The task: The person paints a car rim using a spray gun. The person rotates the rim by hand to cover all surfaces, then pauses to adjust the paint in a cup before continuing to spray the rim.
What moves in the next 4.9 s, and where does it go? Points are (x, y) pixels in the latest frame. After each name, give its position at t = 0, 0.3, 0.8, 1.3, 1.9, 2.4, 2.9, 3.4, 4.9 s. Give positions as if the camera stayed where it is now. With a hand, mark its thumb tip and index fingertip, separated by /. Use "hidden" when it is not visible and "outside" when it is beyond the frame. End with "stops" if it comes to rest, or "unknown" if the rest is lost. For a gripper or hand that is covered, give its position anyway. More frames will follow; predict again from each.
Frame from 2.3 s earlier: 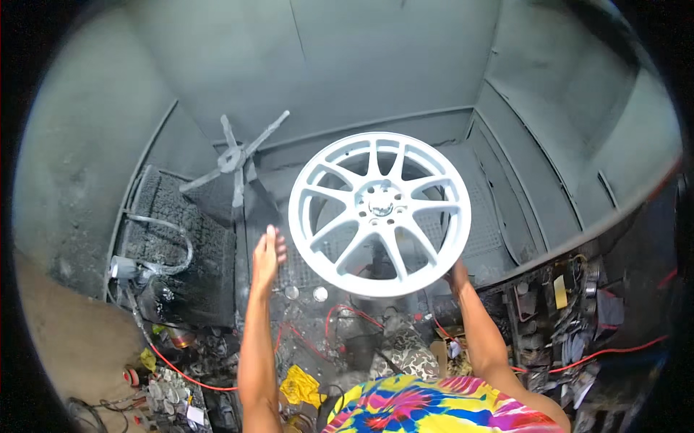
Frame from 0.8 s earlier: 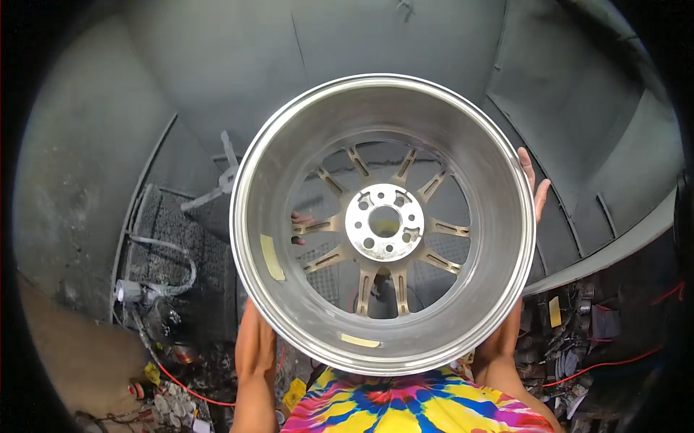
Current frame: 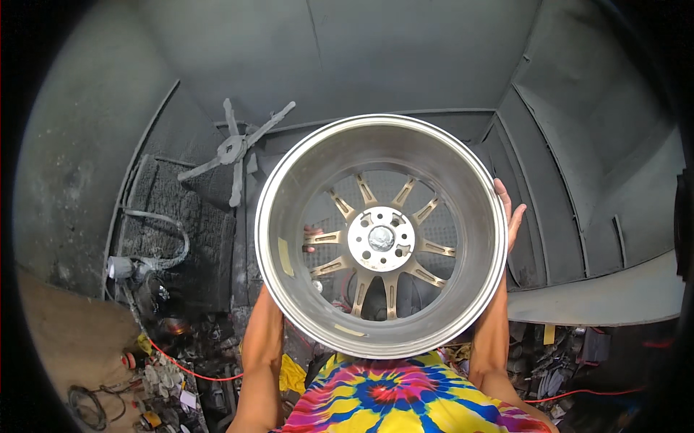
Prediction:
spray gun with paint cup: (123, 275) (123, 275) (123, 275) (130, 281) (128, 260) (134, 219) outside (438, 252) outside
left hand: (285, 233)/(294, 239) (286, 239)/(294, 245) (163, 298)/(167, 305) (148, 309)/(154, 315) (154, 293)/(163, 299) (275, 371)/(273, 314) outside (456, 359)/(459, 331) (320, 350)/(296, 307)
right hand: (525, 207)/(495, 182) (526, 207)/(495, 183) (454, 309)/(448, 314) (331, 342)/(337, 342) (134, 275)/(147, 249) (126, 263)/(151, 236) unknown

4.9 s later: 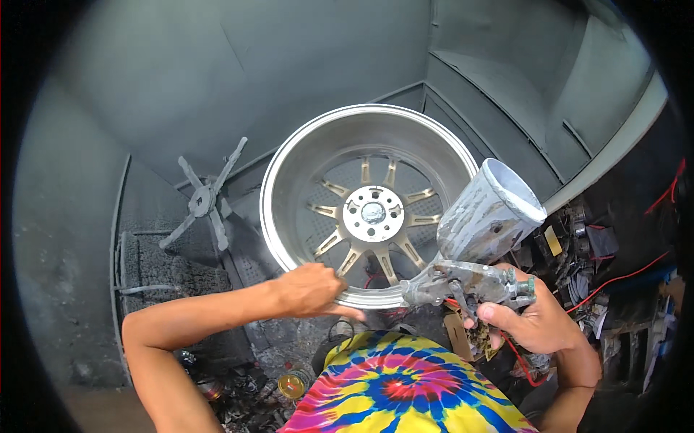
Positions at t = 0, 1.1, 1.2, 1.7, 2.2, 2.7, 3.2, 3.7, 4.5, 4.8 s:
silver car wheel rim: (372, 211) (389, 214) (390, 219) (382, 213) stops
spray gun with paint cup: (472, 276) (466, 274) (469, 259) (482, 213) (471, 234) (483, 229) (476, 239) (449, 226) (505, 225) (489, 237)
left hand: (359, 322)/(321, 297) (372, 288)/(346, 280) (380, 314)/(374, 298) (285, 221)/(290, 219) (296, 256)/(300, 254) (338, 292)/(345, 291) (361, 301)/(367, 300) (352, 296)/(358, 295) (386, 297)/(395, 297) (400, 293)/(410, 294)
right hand: (480, 307)/(472, 292) (469, 302)/(464, 291) (463, 287)/(461, 280) (476, 234)/(482, 228) (467, 258)/(470, 263) (481, 254)/(481, 244) (470, 265)/(474, 257) (446, 256)/(448, 247) (499, 249)/(500, 235) (485, 259)/(488, 246)

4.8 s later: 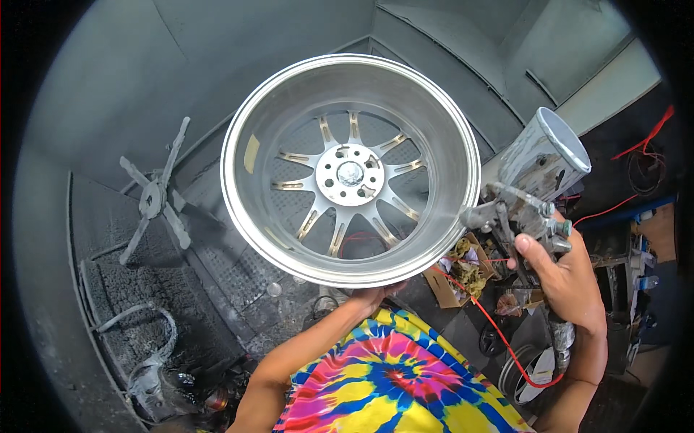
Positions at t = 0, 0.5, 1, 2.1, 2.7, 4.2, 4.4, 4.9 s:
spray gun with paint cup: (520, 208) (512, 207) (534, 188) (531, 146) (511, 128) (510, 124) (503, 122) (512, 125)
left hand: (391, 263)/(400, 261) (295, 264)/(303, 261) (262, 251)/(262, 245) (316, 280)/(325, 277) (269, 244)/(273, 240) (303, 265)/(310, 265) (274, 247)/(281, 244) (308, 269)/(316, 266)
right hand: (522, 235)/(516, 216) (514, 236)/(507, 226) (532, 213)/(527, 203) (530, 173)/(523, 164) (514, 155)/(509, 159) (515, 153)/(509, 153) (507, 148)/(501, 150) (514, 152)/(508, 152)

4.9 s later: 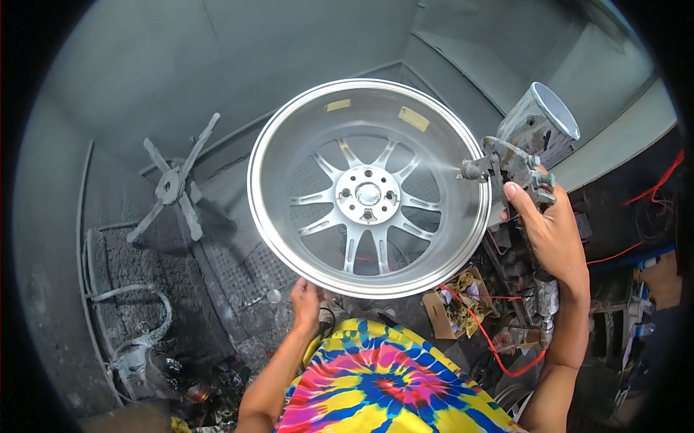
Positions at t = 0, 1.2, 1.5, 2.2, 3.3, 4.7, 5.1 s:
spray gun with paint cup: (512, 159) (491, 161) (455, 216) (408, 185) (509, 146) (540, 162) (497, 223)
left hand: (313, 276)/(320, 275) (271, 238)/(275, 233) (299, 269)/(303, 266) (321, 285)/(328, 285) (316, 276)/(324, 277) (299, 261)/(305, 259) (292, 248)/(294, 243)
right hand: (511, 183)/(507, 183) (494, 186)/(485, 180) (458, 240)/(447, 227) (402, 210)/(403, 199) (504, 160)/(498, 164) (536, 182)/(534, 182) (500, 241)/(492, 236)

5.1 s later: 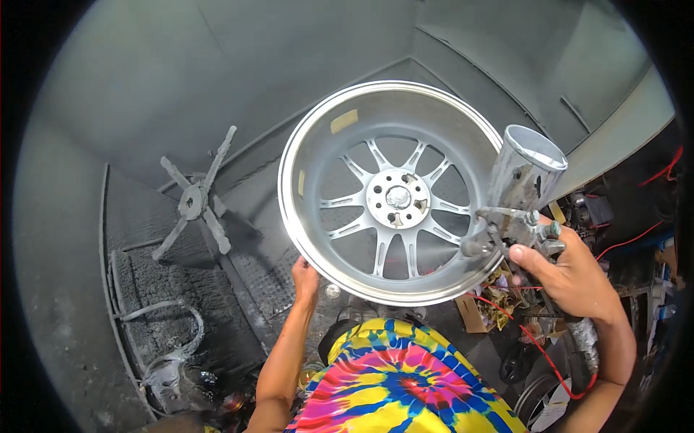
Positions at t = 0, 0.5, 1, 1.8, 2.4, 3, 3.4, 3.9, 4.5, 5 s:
silver car wheel rim: (397, 196) (397, 196) (395, 196) (396, 199) (396, 201) (390, 198) (393, 199) (392, 200) (392, 196) (343, 142)
spray gun with paint cup: (512, 225) (544, 148) (513, 201) (492, 169) (503, 150) (497, 197) (501, 192) (488, 194) (491, 166) (421, 143)
left hand: (316, 255)/(319, 251) (321, 258)/(322, 251) (323, 264)/(324, 257) (340, 282)/(349, 281) (326, 273)/(332, 271) (335, 284)/(339, 279) (362, 297)/(370, 295) (349, 294)/(358, 293) (347, 286)/(353, 287) (368, 316)/(367, 321)
right hand: (515, 244)/(507, 238) (539, 170)/(530, 173) (515, 234)/(502, 211) (488, 197)/(479, 185) (501, 177)/(496, 179) (505, 232)/(491, 217) (502, 216)/(494, 206) (489, 221)/(478, 204) (490, 196)/(481, 192) (439, 159)/(428, 165)

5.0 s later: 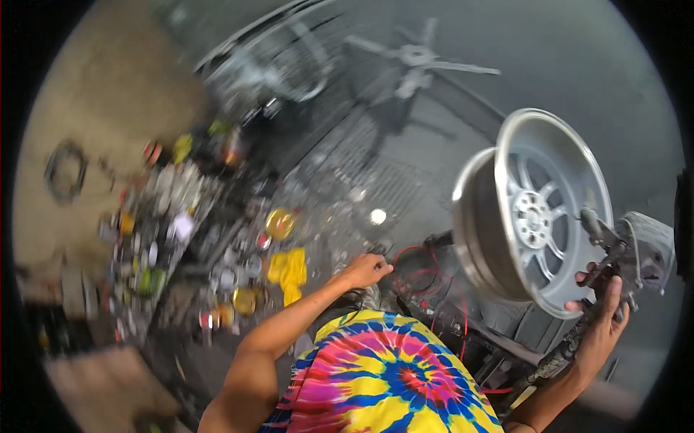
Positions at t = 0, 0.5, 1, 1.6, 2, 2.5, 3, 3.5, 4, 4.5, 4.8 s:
spray gun with paint cup: (620, 251) (410, 146) (263, 290) (258, 292) (262, 278) (258, 266) (255, 269) (255, 268) (259, 272) (267, 262) (267, 254)
paint stirring stick: hidden hidden hidden (259, 215) (259, 211) (267, 216) (264, 217) (267, 213) (269, 206) (263, 202) (250, 202)
left hand: (393, 270)/(385, 271) (370, 344)/(358, 353) (295, 316)/(296, 307) (264, 291)/(265, 285) (266, 281)/(267, 277) (262, 270)/(264, 267) (260, 271)/(261, 269) (261, 270)/(263, 269) (264, 274)/(267, 274) (271, 266)/(273, 265) (271, 257)/(274, 257)
right hand: (617, 275)/(601, 265) (421, 175)/(412, 169) (275, 301)/(263, 291) (258, 223)/(262, 213) (252, 205)/(254, 199) (265, 214)/(265, 211) (263, 213)/(265, 211) (264, 213)/(264, 210) (280, 225)/(265, 206) (275, 223)/(261, 207) (272, 223)/(250, 211)

